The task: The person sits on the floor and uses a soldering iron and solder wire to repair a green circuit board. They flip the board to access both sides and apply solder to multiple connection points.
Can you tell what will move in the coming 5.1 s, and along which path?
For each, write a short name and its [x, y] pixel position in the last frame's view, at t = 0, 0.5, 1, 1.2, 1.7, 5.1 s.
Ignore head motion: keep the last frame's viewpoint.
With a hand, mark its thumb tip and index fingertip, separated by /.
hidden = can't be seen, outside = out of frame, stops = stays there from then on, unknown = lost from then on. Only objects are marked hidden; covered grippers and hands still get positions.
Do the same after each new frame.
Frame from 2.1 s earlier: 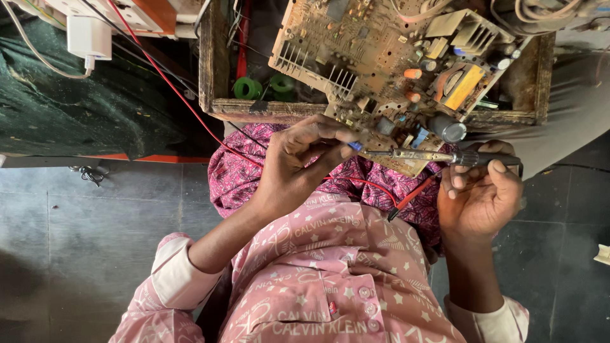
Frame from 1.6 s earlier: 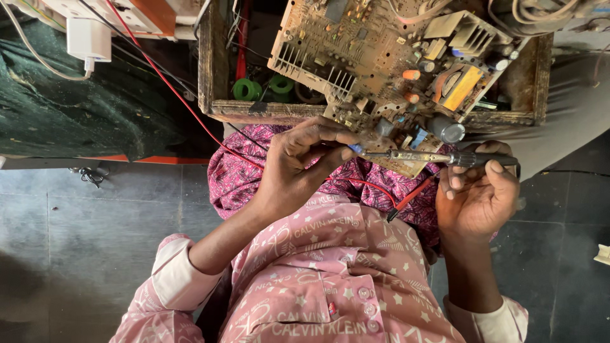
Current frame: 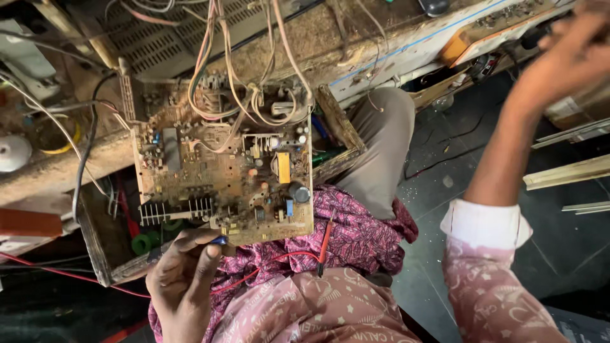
small blue capacitor: [218, 240] [236, 228] [246, 224] [256, 228] [264, 227] hidden
left hand: [216, 247]/[218, 234] [234, 239]/[231, 228] [246, 234]/[241, 221] [255, 235]/[251, 223] [263, 237]/[256, 221] unknown

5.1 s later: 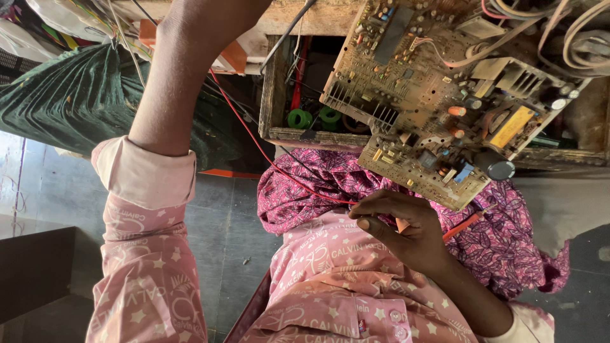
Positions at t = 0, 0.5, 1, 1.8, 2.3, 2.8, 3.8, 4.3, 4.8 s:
green and brown circuit board: [448, 91] [448, 91] [448, 91] [448, 91] [428, 92] [416, 87] [402, 85] stops
small blue capacitor: hidden hidden hidden hidden [480, 144] [464, 85] [456, 70] [447, 72] [448, 71]
right hand: [361, 224]/[356, 211] [362, 224]/[356, 211] [360, 228]/[355, 216] [404, 220]/[416, 208] [480, 149]/[498, 139] [467, 89]/[478, 76] [472, 76]/[461, 60] [472, 86]/[450, 67] [460, 77]/[452, 67]

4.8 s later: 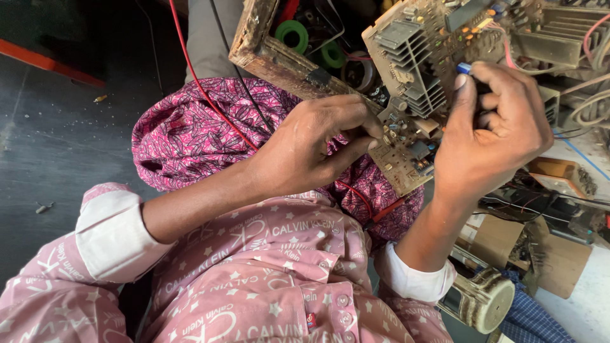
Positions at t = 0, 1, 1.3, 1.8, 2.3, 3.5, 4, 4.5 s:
green and brown circuit board: [450, 67] [433, 71] [419, 69] [412, 69] [413, 67] [432, 93] [517, 139] [476, 55]
small blue capacitor: [464, 68] [449, 65] hidden hidden hidden hidden hidden hidden
left hand: [369, 145]/[372, 134] [385, 182]/[448, 114] [363, 162]/[433, 96] [355, 123]/[425, 85] [353, 126]/[431, 82] [356, 151]/[407, 105] [376, 254]/[445, 133] [375, 135]/[380, 73]
right hand: [466, 79]/[474, 67] [522, 146]/[530, 141] [493, 135]/[496, 133] [491, 131]/[494, 129] [492, 129]/[495, 126] [534, 145]/[579, 110] outside outside

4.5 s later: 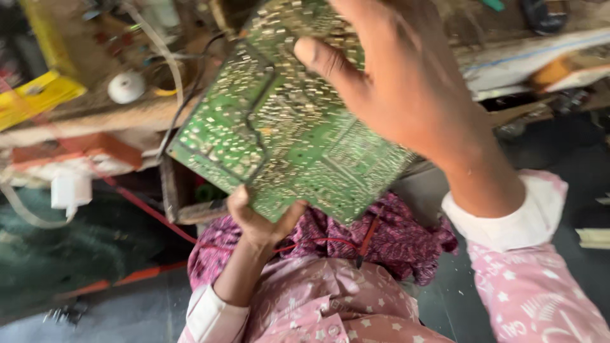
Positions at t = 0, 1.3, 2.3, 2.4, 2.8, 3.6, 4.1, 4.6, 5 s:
green and brown circuit board: [300, 119] [293, 103] [297, 105] [297, 105] [297, 103] [297, 104] [310, 112] [304, 105] [306, 105]
black-handled soldering iron: hidden outside [552, 45] [552, 45] [607, 43] [591, 41] [549, 77] [490, 129] [467, 134]
left hand: [285, 205]/[262, 169] [225, 180]/[248, 133] [231, 175]/[264, 131] [231, 175]/[265, 131] [231, 175]/[264, 132] [233, 174]/[265, 132] [241, 173]/[289, 140] [251, 165]/[297, 137] [256, 162]/[290, 137]
right hand: [330, 42]/outside outside [574, 43]/[577, 50] [574, 42]/[579, 49] outside outside outside [558, 145]/[559, 129] [513, 148]/[539, 124]

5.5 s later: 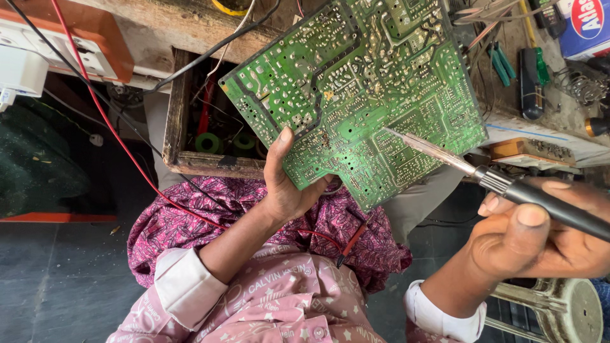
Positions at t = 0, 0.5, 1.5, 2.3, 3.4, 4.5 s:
green and brown circuit board: [357, 95] [358, 96] [357, 98] [358, 100] [357, 104] [332, 96]
black-handled soldering iron: [500, 183] [496, 188] [496, 186] [492, 190] [509, 193] [556, 115]
left hand: [283, 133]/[327, 121] [284, 133]/[325, 122] [282, 133]/[326, 120] [282, 134]/[326, 120] [275, 136]/[321, 122] [261, 134]/[283, 102]
right hand: [541, 202]/[542, 190] [524, 211]/[531, 199] [531, 211]/[523, 200] [530, 213]/[547, 193] [554, 233]/[547, 211] [559, 124]/[565, 123]

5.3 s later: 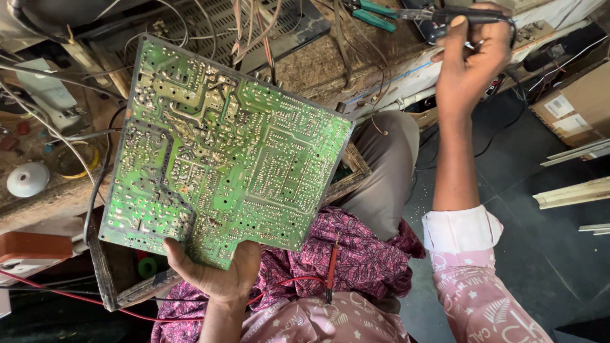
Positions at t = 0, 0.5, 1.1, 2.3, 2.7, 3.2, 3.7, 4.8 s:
green and brown circuit board: [224, 157] [236, 158] [230, 152] stops
black-handled soldering iron: [450, 15] [421, 64] [367, 152] [364, 162] [366, 158] [366, 158] [366, 157] [375, 154]
left hand: [167, 244]/[193, 193] [178, 237]/[225, 188] [188, 226]/[236, 182] [193, 221]/[239, 182] stops

